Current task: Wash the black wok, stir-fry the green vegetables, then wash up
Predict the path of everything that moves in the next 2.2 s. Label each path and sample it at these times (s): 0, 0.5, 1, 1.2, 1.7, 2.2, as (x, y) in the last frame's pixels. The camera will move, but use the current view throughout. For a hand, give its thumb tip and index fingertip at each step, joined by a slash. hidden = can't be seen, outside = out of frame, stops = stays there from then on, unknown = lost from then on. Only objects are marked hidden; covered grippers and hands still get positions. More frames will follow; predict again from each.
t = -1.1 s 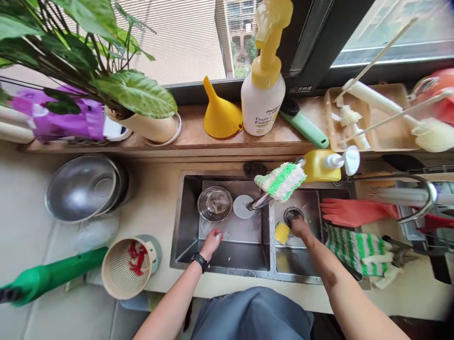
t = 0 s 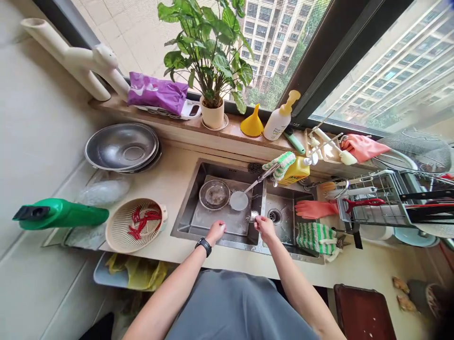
metal sink drain strainer: (252, 217) (248, 219) (248, 224) (256, 219) (256, 222) (276, 214)
left hand: (226, 226)/(226, 227) (238, 223)/(237, 226) (244, 226)/(237, 215) (236, 222)/(232, 218) (237, 228)/(235, 229) (237, 208)/(235, 212)
right hand: (254, 216)/(257, 221) (250, 222)/(255, 225) (247, 221)/(251, 225) (252, 217)/(255, 222) (258, 220)/(261, 224) (277, 218)/(278, 220)

